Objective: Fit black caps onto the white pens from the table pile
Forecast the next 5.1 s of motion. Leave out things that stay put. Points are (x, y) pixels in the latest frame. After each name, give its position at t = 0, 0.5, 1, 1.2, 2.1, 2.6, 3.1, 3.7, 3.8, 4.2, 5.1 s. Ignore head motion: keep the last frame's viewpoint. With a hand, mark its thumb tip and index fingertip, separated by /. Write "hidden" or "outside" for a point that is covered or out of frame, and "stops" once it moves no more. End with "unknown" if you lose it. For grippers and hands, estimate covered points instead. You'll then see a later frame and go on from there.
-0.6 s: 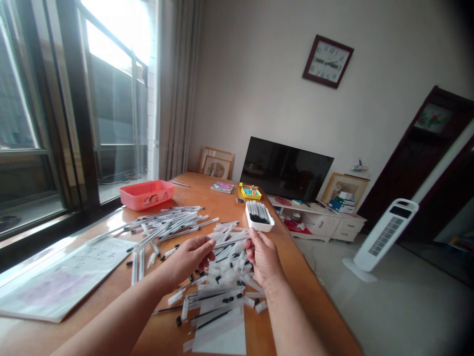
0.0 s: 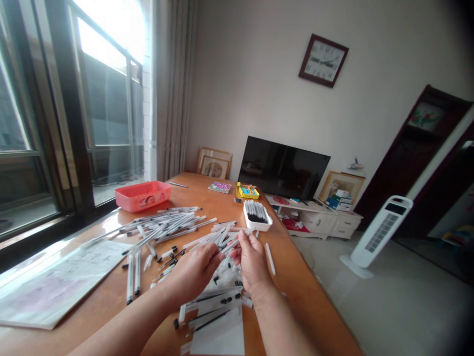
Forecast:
translucent white pen barrel: (233, 245) (235, 245) (241, 243) (234, 251) (240, 235) (239, 235) (237, 235) (235, 235) (233, 235) (232, 236) (227, 244)
left hand: (224, 255)/(215, 266) (230, 252)/(222, 270) (231, 258)/(224, 273) (223, 261)/(215, 270) (182, 240)/(182, 244) (158, 242)/(159, 244) (156, 240)/(155, 241) (163, 240)/(162, 240) (165, 242)/(163, 242) (165, 235)/(165, 239) (217, 251)/(216, 255)
right hand: (242, 229)/(237, 240) (243, 229)/(238, 240) (258, 226)/(250, 233) (242, 232)/(239, 242) (250, 235)/(247, 240) (249, 235)/(246, 243) (246, 234)/(244, 245) (244, 236)/(243, 249) (243, 237)/(243, 249) (242, 237)/(242, 249) (236, 233)/(232, 243)

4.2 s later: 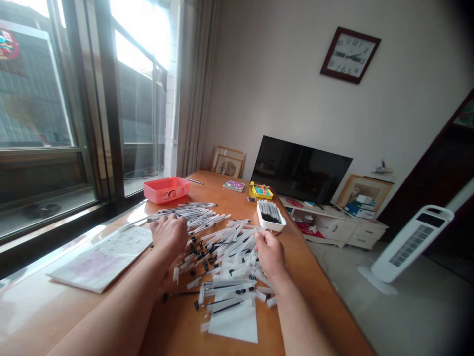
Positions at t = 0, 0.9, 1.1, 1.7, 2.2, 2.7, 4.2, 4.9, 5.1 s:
translucent white pen barrel: (247, 231) (243, 238) (245, 239) (266, 228) (246, 231) stops
left hand: (186, 225)/(186, 229) (234, 243)/(233, 247) (237, 242)/(233, 251) (240, 238)/(237, 256) (233, 233)/(233, 247) (229, 229)/(233, 248) (236, 235)/(231, 249) (237, 235)/(231, 249) (235, 232)/(231, 250)
right hand: (257, 233)/(257, 245) (252, 229)/(247, 238) (254, 227)/(249, 239) (277, 224)/(270, 231) (251, 229)/(243, 237) (263, 226)/(260, 236) (265, 225)/(259, 231) stops

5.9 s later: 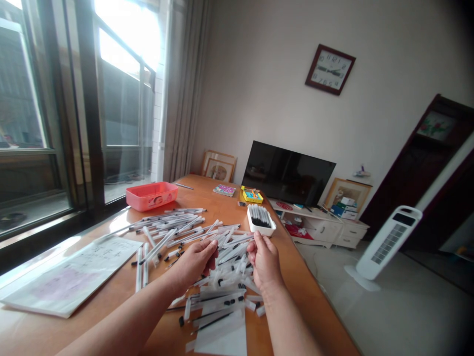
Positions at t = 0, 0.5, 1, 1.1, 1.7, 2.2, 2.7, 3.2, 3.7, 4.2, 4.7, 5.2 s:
translucent white pen barrel: (237, 240) (263, 235) (253, 236) (247, 237) (238, 251) (235, 251) (237, 251) (231, 256) (231, 258) (229, 253) (233, 246) (234, 245)
thin black pen refill: hidden (212, 235) (211, 229) (211, 230) (214, 239) (218, 241) (217, 249) hidden hidden hidden hidden hidden
left hand: (221, 240)/(216, 258) (211, 241)/(205, 251) (206, 232)/(201, 239) (206, 230)/(202, 235) (208, 236)/(209, 232) (216, 241)/(215, 238) (218, 251)/(216, 251) (186, 243)/(192, 240) (187, 244)/(187, 250) (209, 243)/(210, 246) (223, 251)/(221, 255) (228, 248)/(222, 264)
right hand: (257, 231)/(251, 238) (278, 230)/(275, 238) (265, 232)/(262, 241) (260, 232)/(258, 243) (247, 237)/(245, 248) (239, 239)/(236, 248) (251, 234)/(249, 241) (238, 243)/(241, 241) (236, 252)/(235, 254) (238, 238)/(235, 248) (245, 233)/(242, 244) (246, 235)/(244, 245)

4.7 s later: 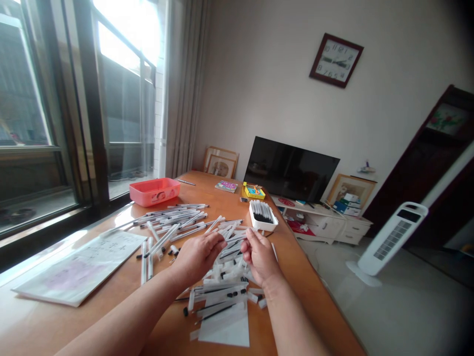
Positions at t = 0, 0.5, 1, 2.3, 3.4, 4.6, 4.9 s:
left hand: (225, 245)/(223, 249) (230, 242)/(225, 258) (220, 236)/(218, 253) (226, 239)/(219, 249) (222, 233)/(221, 253) (225, 239)/(220, 251) (220, 235)/(215, 252)

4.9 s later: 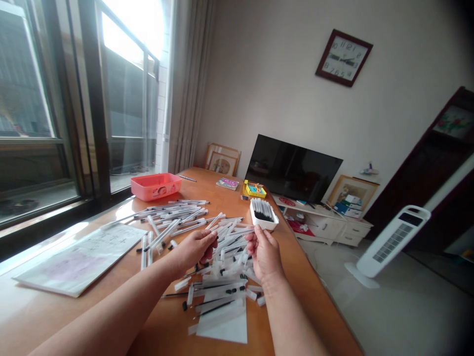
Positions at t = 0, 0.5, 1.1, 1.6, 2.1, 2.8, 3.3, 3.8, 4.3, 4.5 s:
translucent white pen barrel: (238, 233) (264, 229) (235, 249) hidden hidden hidden hidden hidden hidden hidden
translucent white pen barrel: hidden hidden hidden hidden hidden (233, 245) (236, 243) (236, 238) (238, 236) (242, 238)
left hand: (220, 231)/(215, 248) (206, 240)/(199, 245) (215, 239)/(214, 228) (210, 235)/(202, 241) (198, 230)/(194, 236) (193, 233)/(192, 236) (203, 231)/(206, 231) (230, 249)/(226, 249) (235, 245)/(226, 255) (240, 241)/(233, 256)
right hand: (257, 225)/(252, 230) (275, 226)/(272, 231) (243, 234)/(242, 243) (235, 243)/(231, 251) (227, 253)/(225, 239) (241, 240)/(236, 238) (246, 231)/(242, 233) (248, 226)/(244, 235) (250, 224)/(243, 235) (255, 224)/(246, 234)

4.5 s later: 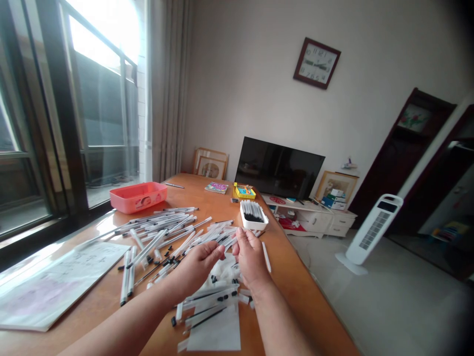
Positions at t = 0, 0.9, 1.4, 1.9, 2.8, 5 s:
translucent white pen barrel: (230, 243) (223, 235) (225, 238) (226, 240) (228, 238) (258, 228)
left hand: (228, 246)/(222, 262) (212, 238)/(213, 255) (207, 233)/(217, 255) (209, 239)/(208, 257) (214, 238)/(211, 256) (198, 249)/(198, 244)
right hand: (241, 227)/(234, 238) (235, 232)/(228, 236) (242, 228)/(238, 236) (245, 227)/(240, 234) (247, 227)/(241, 233) (275, 225)/(269, 224)

